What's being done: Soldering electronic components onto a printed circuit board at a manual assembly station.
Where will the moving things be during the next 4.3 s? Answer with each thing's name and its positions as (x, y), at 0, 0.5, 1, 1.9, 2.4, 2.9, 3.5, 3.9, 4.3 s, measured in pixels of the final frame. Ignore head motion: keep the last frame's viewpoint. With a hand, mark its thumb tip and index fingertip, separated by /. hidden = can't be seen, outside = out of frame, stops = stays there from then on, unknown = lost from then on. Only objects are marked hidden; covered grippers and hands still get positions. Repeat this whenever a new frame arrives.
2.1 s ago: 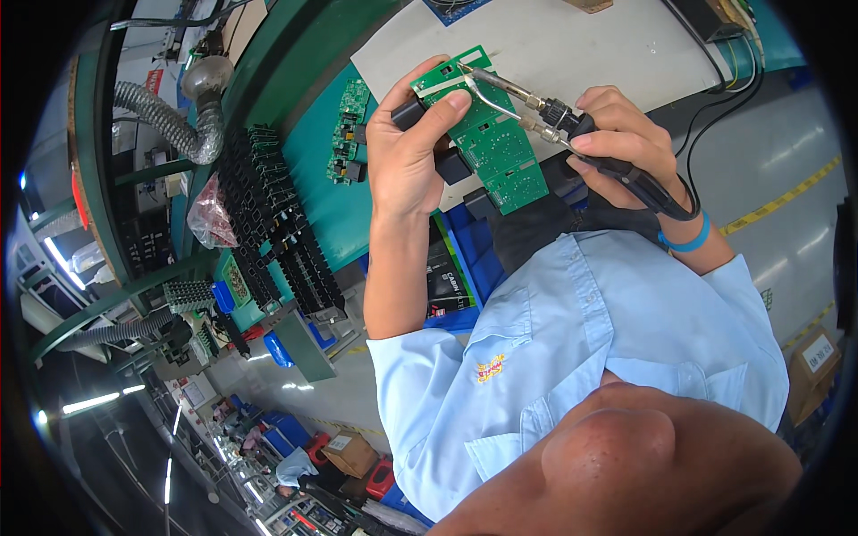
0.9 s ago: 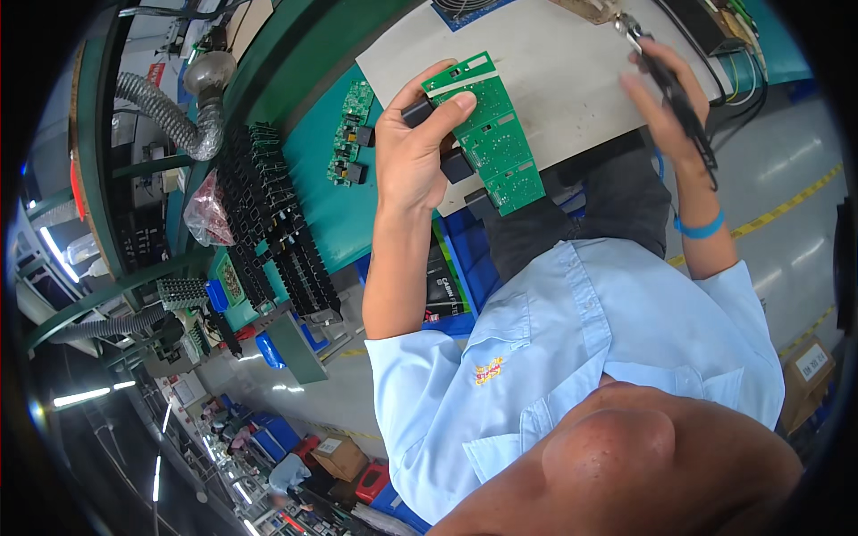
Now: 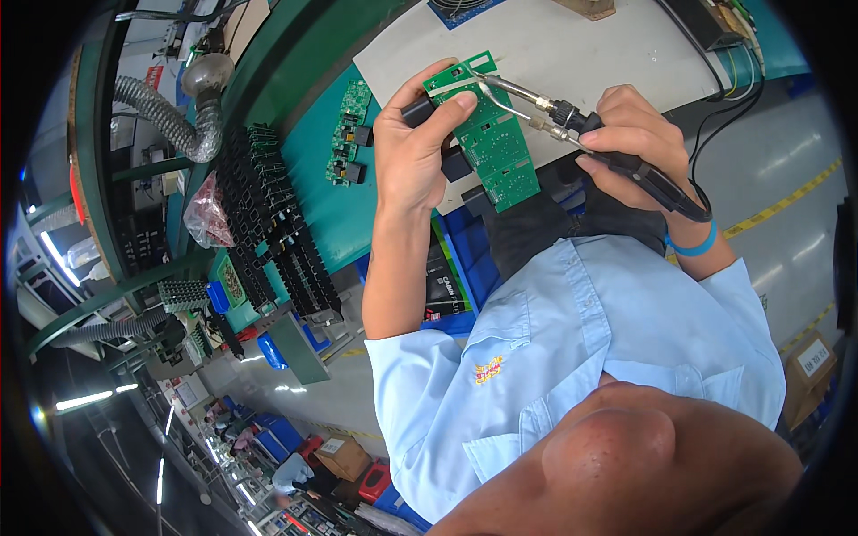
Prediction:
black soldering iron with solder feed tube: (597, 138) (666, 63) (664, 69) (596, 116) (593, 109) (613, 111) (626, 101) (655, 101) (590, 169)
green circuit board with three black connectors: (485, 134) (481, 131) (466, 105) (529, 131) (501, 142) (509, 141) (514, 134) (507, 123) (505, 121)
left hand: (471, 103)/(450, 65) (457, 93)/(442, 65) (472, 51)/(466, 31) (534, 151)/(534, 96) (470, 179)/(458, 125) (472, 175)/(456, 138) (477, 166)/(461, 131) (470, 139)/(457, 124) (467, 123)/(458, 126)
right hand: (584, 159)/(580, 143) (613, 46)/(619, 18) (623, 53)/(634, 28) (572, 150)/(579, 100) (571, 143)/(576, 93) (576, 132)/(585, 81) (582, 120)/(590, 66) (579, 98)/(590, 58) (584, 187)/(575, 157)

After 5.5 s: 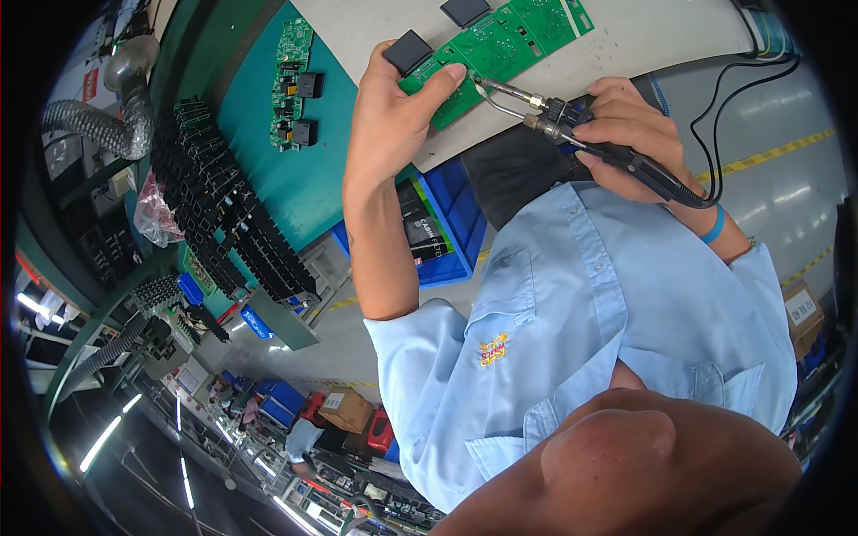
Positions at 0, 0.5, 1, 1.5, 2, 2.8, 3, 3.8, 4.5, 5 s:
black soldering iron with solder feed tube: (591, 134) (591, 133) (593, 133) (668, 63) (708, 19) (639, 16) (640, 22) (678, 73) (591, 93) (590, 91)
green circuit board with three black connectors: (493, 50) (492, 49) (494, 48) (490, 46) (503, 38) (509, 43) (512, 49) (521, 25) (477, 39) (479, 37)
left hand: (457, 69)/(431, 58) (457, 67)/(432, 57) (459, 69)/(434, 58) (457, 66)/(432, 54) (461, 73)/(422, 52) (458, 89)/(416, 68) (465, 99)/(428, 63) (475, 51)/(466, 1) (457, 18)/outside (466, 22)/outside
right hand: (585, 152)/(572, 135) (586, 151)/(573, 134) (589, 151)/(575, 133) (643, 53)/(638, 19) outside (562, 9)/outside (568, 27)/outside (595, 82)/(610, 36) (585, 106)/(578, 85) (581, 103)/(573, 84)

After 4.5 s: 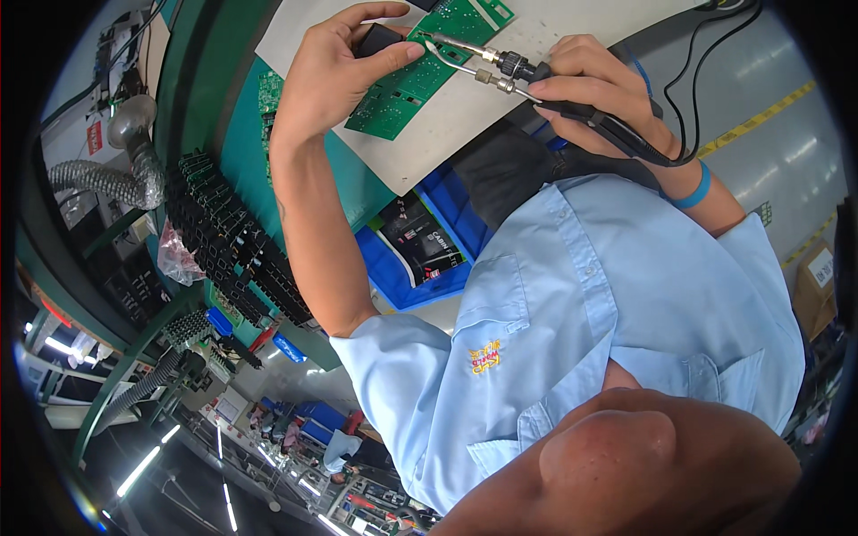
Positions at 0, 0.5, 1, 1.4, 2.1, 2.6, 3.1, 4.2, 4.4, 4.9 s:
black soldering iron with solder feed tube: (550, 92) (549, 90) (550, 89) (565, 86) outside outside outside outside (555, 3) (570, 8)
green circuit board with three black connectors: (426, 64) (427, 63) (428, 63) (430, 60) (409, 61) (346, 76) (201, 22) outside stops
green circuit board with two black connectors: (269, 107) (269, 107) (269, 107) (269, 107) (269, 107) (269, 107) (269, 107) (372, 85) (439, 68) (469, 48)
left hand: (409, 44)/(399, 11) (418, 47)/(410, 11) (420, 47)/(412, 12) (422, 44)/(416, 9) (400, 43)/(399, 19) (328, 68)/(327, 44) (201, 37)/(167, 46) (397, 120)/(315, 64) (458, 119)/(400, 30) (424, 111)/(447, 36)
right hand: (549, 106)/(531, 89) (546, 103)/(527, 88) (544, 104)/(526, 89) (553, 100)/(538, 82) outside outside outside outside (500, 42)/outside (503, 32)/outside

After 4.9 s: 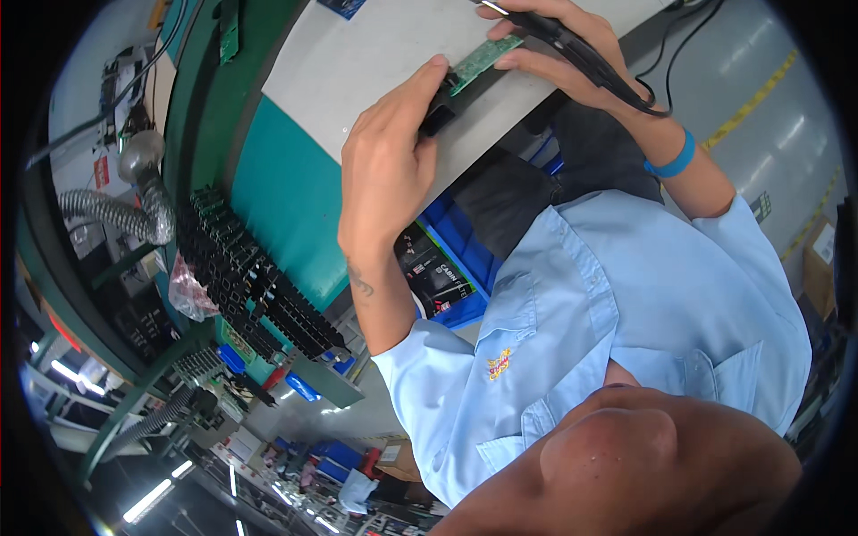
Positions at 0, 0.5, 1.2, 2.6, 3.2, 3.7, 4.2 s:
black soldering iron with solder feed tube: (550, 33) (526, 41) (567, 38) (561, 116) (568, 112) (647, 15) (571, 100)
green circuit board with two black connectors: (463, 80) (472, 82) (448, 82) hidden hidden (443, 67) hidden
left hand: (426, 143)/(442, 71) (416, 147)/(430, 86) (420, 112)/(417, 69) unknown
right hand: (492, 63)/(486, 3) (501, 80)/(494, 24) (509, 43)/outside (559, 131)/(542, 113) (561, 128)/(546, 108) (600, 25)/outside (566, 115)/(549, 99)

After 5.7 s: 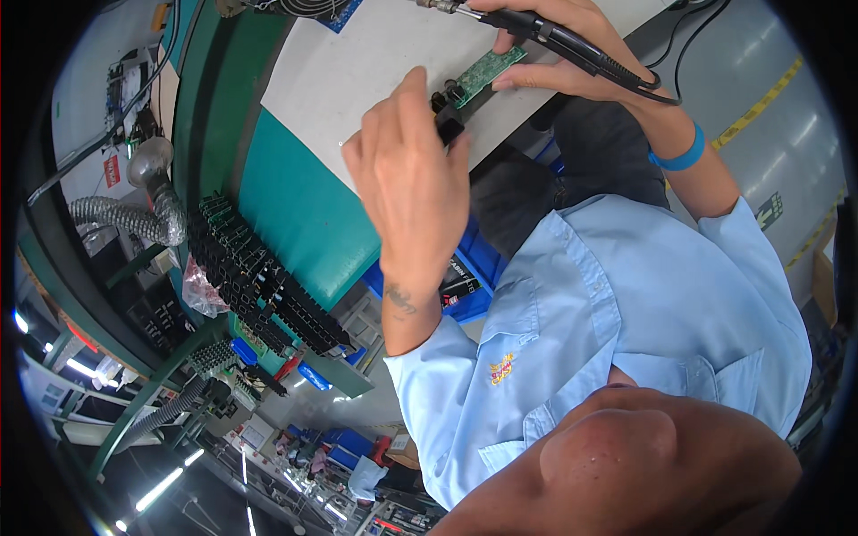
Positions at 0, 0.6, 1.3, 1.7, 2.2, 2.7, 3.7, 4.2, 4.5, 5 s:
black soldering iron with solder feed tube: (536, 28) (579, 23) (595, 54) (538, 128) (537, 129) (551, 108) (579, 67) (537, 124) (563, 82) (600, 1)
green circuit board with two black connectors: (466, 87) (471, 102) (447, 89) (448, 87) (450, 87) (450, 87) (446, 83) (451, 81) (446, 84) (449, 77)
left hand: (442, 142)/(422, 78) (438, 165)/(403, 131) (408, 122)/(397, 107) (405, 114)/(399, 104) (406, 115)/(399, 103) (409, 117)/(399, 103) (411, 115)/(400, 103) (413, 112)/(401, 98) (411, 114)/(401, 102) (402, 109)/(398, 101)
right hand: (497, 83)/(476, 9) (528, 74)/(507, 7) (548, 75)/(534, 33) (539, 143)/(515, 134) (538, 143)/(512, 134) unknown

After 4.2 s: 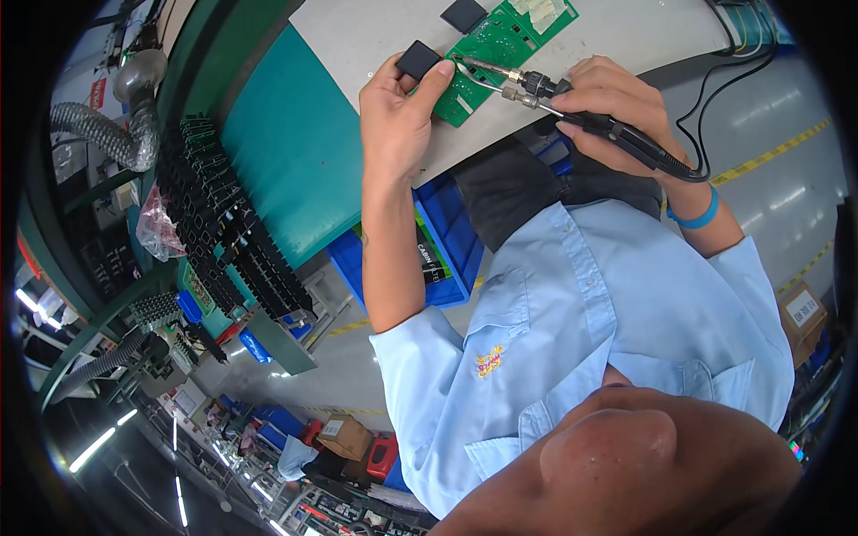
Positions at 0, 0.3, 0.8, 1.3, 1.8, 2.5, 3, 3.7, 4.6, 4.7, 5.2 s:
black soldering iron with solder feed tube: (575, 110) (608, 80) (647, 27) (647, 31) (653, 34) (663, 29) (656, 28) (609, 12) (636, 0) (641, 1) outside
green circuit board with two black connectors: (493, 51) (488, 52) (491, 47) (501, 52) (514, 73) (529, 78) (521, 77) (278, 41) hidden hidden hidden
left hand: (448, 69)/(435, 55) (445, 70)/(435, 58) (437, 64)/(430, 57) (452, 108)/(434, 76) (473, 130)/(433, 91) (497, 141)/(447, 95) (490, 140)/(433, 104) (277, 90)/(252, 77) (281, 49)/(250, 51) (276, 60)/(240, 62) (419, 248)/(412, 247)
right hand: (570, 125)/(553, 106) (599, 86)/(592, 58) (580, 32)/outside (581, 32)/outside (593, 33)/outside (613, 40)/outside (608, 37)/outside (589, 41)/outside (613, 20)/outside (618, 14)/outside outside

